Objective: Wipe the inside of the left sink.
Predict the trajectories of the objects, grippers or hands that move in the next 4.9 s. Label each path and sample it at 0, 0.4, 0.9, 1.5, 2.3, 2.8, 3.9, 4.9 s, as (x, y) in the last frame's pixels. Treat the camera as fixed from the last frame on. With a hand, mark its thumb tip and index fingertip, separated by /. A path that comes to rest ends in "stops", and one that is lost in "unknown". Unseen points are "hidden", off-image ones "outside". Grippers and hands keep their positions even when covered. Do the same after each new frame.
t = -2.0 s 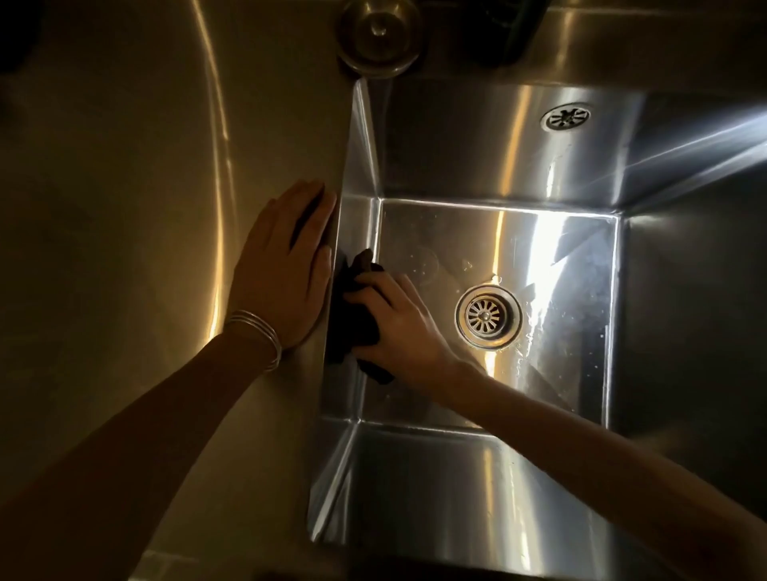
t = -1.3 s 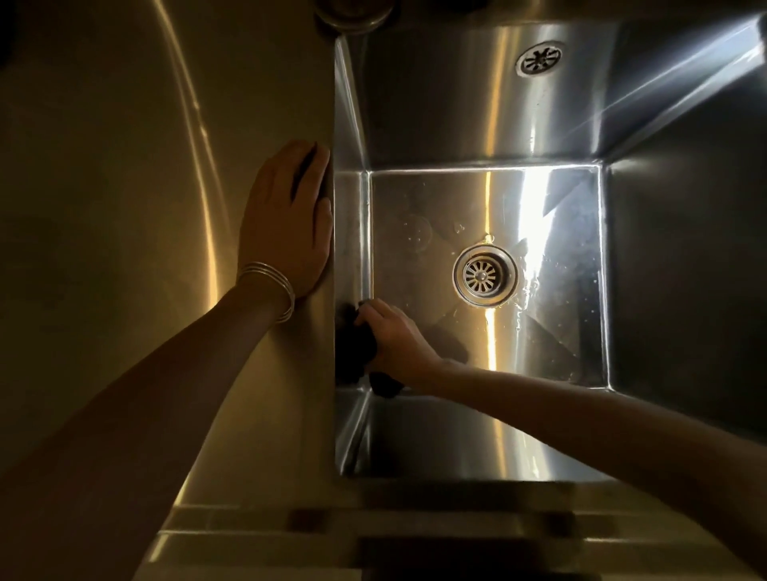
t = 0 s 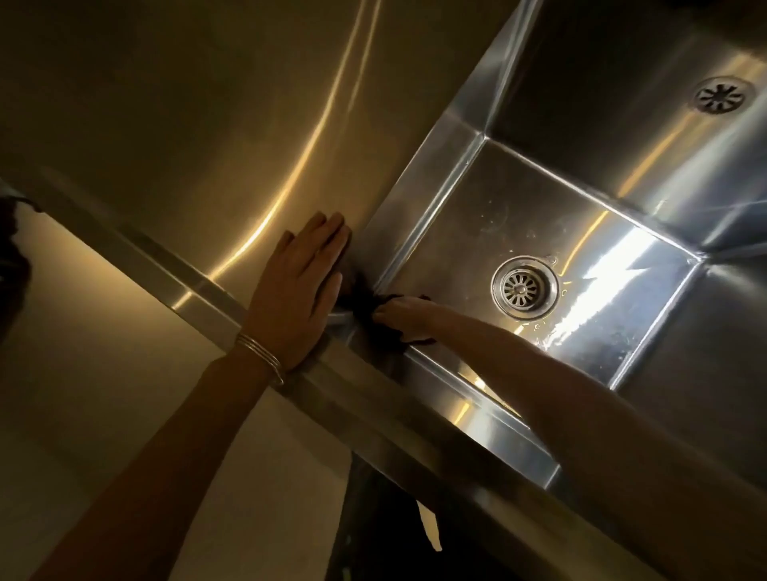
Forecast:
brown cleaning cloth: (386, 321) (391, 326) (377, 326) (437, 364) (490, 412) (509, 416) (544, 416) (568, 424)
left hand: (338, 270)/(340, 224) (339, 274)/(345, 225) (338, 270)/(344, 224) (342, 269)/(345, 223) (445, 376)/(422, 385) (451, 383)/(424, 390) (480, 391)/(457, 413) (535, 409)/(579, 426)
right hand: (393, 334)/(371, 314) (412, 344)/(386, 328) (394, 345)/(368, 321) (445, 372)/(418, 351) (507, 439)/(477, 416) (515, 425)/(488, 404) (537, 422)/(514, 405) (623, 573)/(608, 526)

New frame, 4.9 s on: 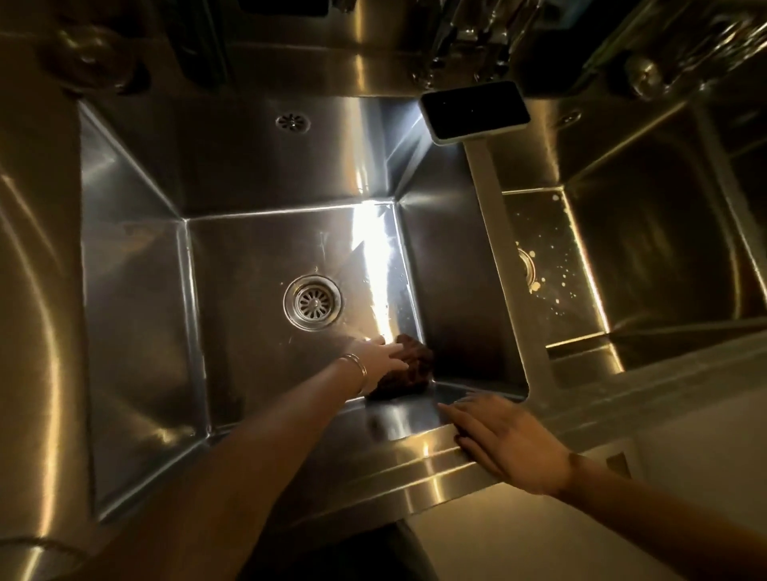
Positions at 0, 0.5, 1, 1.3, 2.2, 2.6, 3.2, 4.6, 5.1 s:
brown cleaning cloth: (401, 365) (406, 363) (419, 352) (462, 296) (425, 283) (409, 253) (401, 215) (355, 173) (356, 177)
left hand: (376, 377)/(409, 359) (385, 375)/(422, 363) (415, 359)/(438, 339) (438, 310)/(466, 281) (411, 287)/(429, 270) (397, 252)/(408, 243) (389, 219)/(401, 210) (334, 192)/(349, 176) (335, 182)/(353, 175)
right hand: (456, 437)/(442, 414) (465, 429)/(450, 411) (465, 435)/(456, 417) (466, 436)/(455, 417) (483, 357)/(461, 340) (476, 341)/(455, 333) (477, 346)/(456, 340) (450, 254)/(432, 251) (453, 257)/(439, 254)

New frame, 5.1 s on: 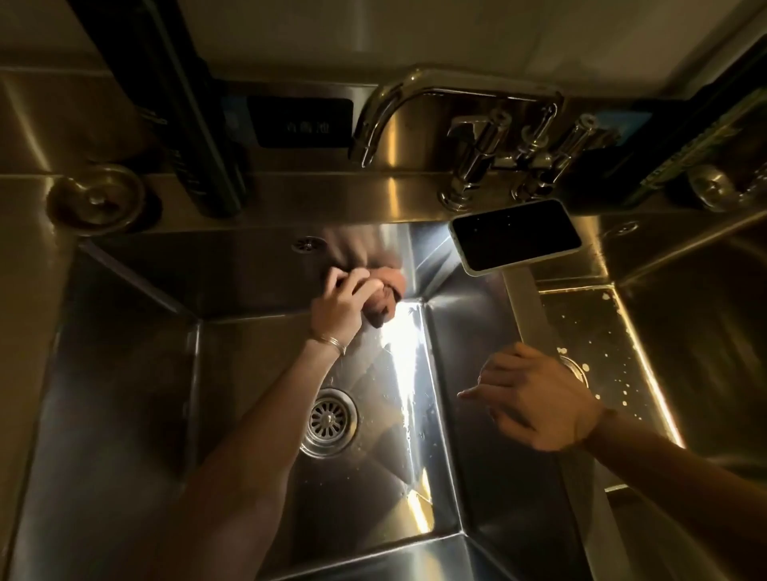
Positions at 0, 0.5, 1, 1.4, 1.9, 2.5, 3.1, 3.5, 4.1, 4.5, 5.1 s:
brown cleaning cloth: (379, 294) (319, 285) (298, 317) (395, 298) (405, 313) (277, 337) (422, 452) (414, 420) (435, 530) (402, 496) (354, 509)
left hand: (355, 299)/(375, 291) (287, 296)/(314, 278) (269, 322)/(293, 304) (387, 295)/(387, 288) (391, 326)/(403, 314) (251, 367)/(266, 334) (410, 443)/(432, 432) (396, 435)/(411, 409) outside/(357, 552) outside outside
right hand: (493, 417)/(474, 403) (492, 413)/(475, 400) (496, 417)/(477, 402) (496, 413)/(473, 398) (494, 413)/(469, 401) (493, 415)/(471, 400) (495, 412)/(481, 400) (492, 417)/(481, 408) (444, 489)/(409, 474) (436, 521)/(377, 478) (375, 524)/(330, 522)

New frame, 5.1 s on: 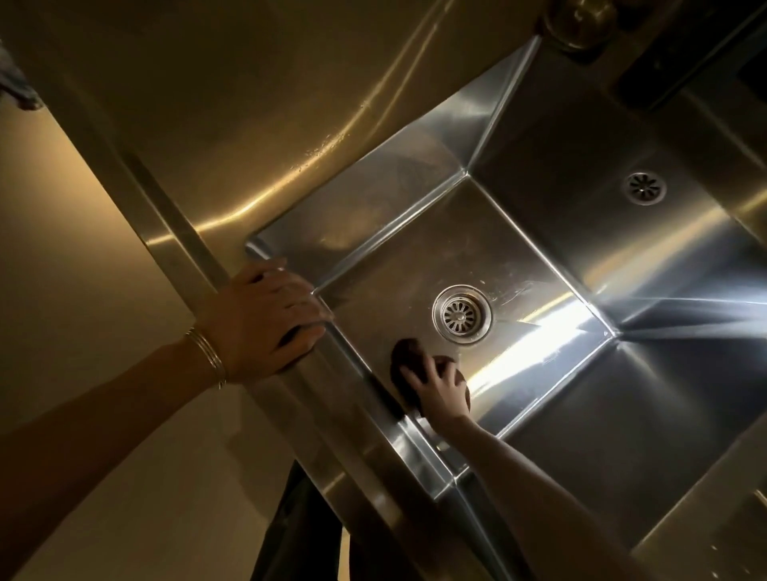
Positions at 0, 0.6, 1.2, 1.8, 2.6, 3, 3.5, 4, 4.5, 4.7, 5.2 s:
brown cleaning cloth: (423, 375) (380, 322) (369, 297) (384, 292) (388, 365) (365, 338) (430, 248) (542, 320) (477, 256) (544, 318) (502, 354)
left hand: (321, 325)/(325, 318) (321, 323)/(321, 328) (322, 321)/(319, 331) (321, 320)/(315, 332) (322, 322)/(315, 335) (319, 325)/(312, 337) (315, 330)/(329, 319) (316, 331)/(325, 326) (311, 333)/(322, 332) (313, 333)/(317, 334) (315, 330)/(314, 335)
right hand: (421, 398)/(403, 362) (375, 344)/(368, 307) (349, 306)/(350, 280) (404, 298)/(410, 264) (405, 411)/(390, 392) (368, 360)/(357, 345) (433, 280)/(427, 256) (523, 309)/(560, 292) (477, 271)/(480, 247) (531, 314)/(560, 313) (487, 358)/(507, 346)

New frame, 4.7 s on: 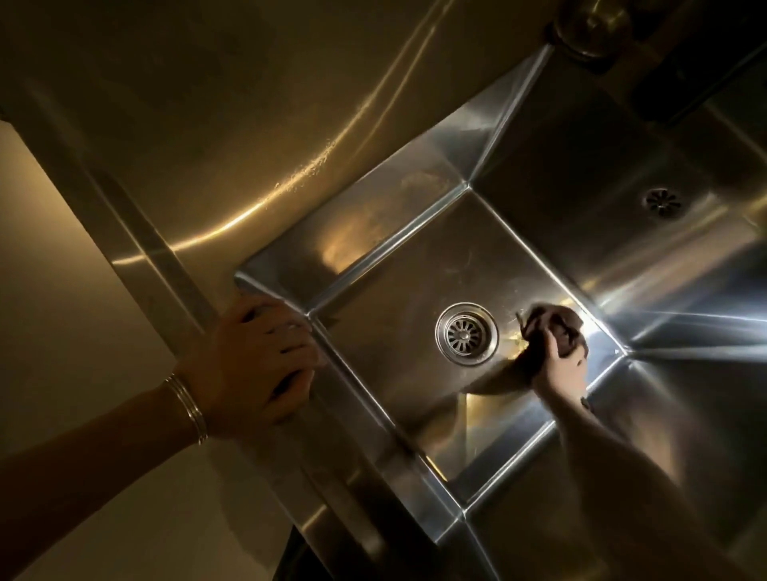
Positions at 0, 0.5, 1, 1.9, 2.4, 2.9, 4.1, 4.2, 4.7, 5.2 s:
brown cleaning cloth: (552, 338) (510, 376) (402, 323) (452, 394) (475, 394) (443, 421) (510, 411) (559, 371) (473, 385) (418, 411)
left hand: (310, 370)/(314, 368) (312, 369)/(311, 371) (310, 369)/(316, 369) (307, 363)/(311, 365) (308, 364)/(309, 365) (309, 367)/(319, 363) (486, 391)/(514, 416) (527, 368)/(559, 379) (419, 372)/(439, 393) (394, 386)/(403, 420)
right hand: (539, 333)/(568, 331) (494, 381)/(514, 367) (403, 344)/(400, 310) (450, 421)/(447, 382) (475, 424)/(466, 382) (449, 434)/(448, 409) (595, 553)/(572, 518) (595, 551)/(574, 524) (589, 554)/(584, 551) (597, 564)/(598, 570)

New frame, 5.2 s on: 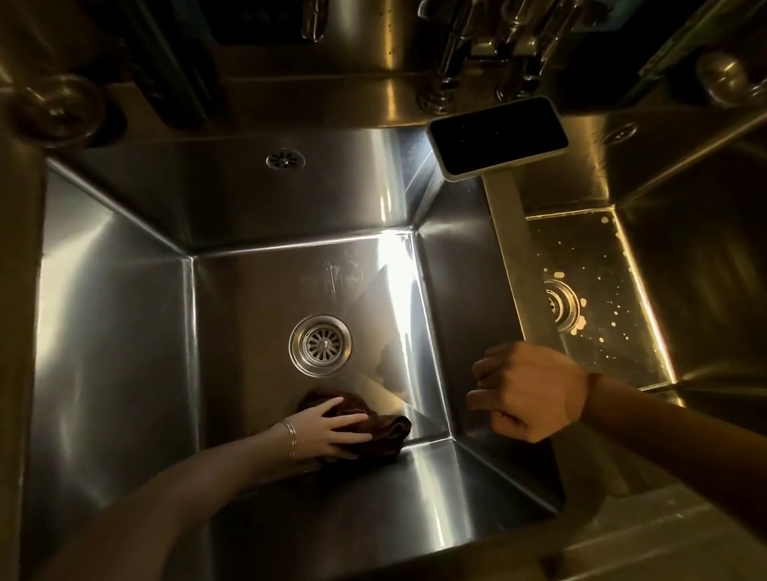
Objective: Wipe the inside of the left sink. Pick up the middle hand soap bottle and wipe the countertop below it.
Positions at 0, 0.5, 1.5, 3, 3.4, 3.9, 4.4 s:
brown cleaning cloth: (357, 429) (391, 406) (714, 505) outside outside outside outside
left hand: (323, 439)/(356, 447) (367, 415)/(393, 401) (677, 530)/(729, 494) (763, 542)/(733, 447) outside outside outside
right hand: (489, 416)/(496, 412) (483, 409)/(486, 397) outside outside outside outside outside

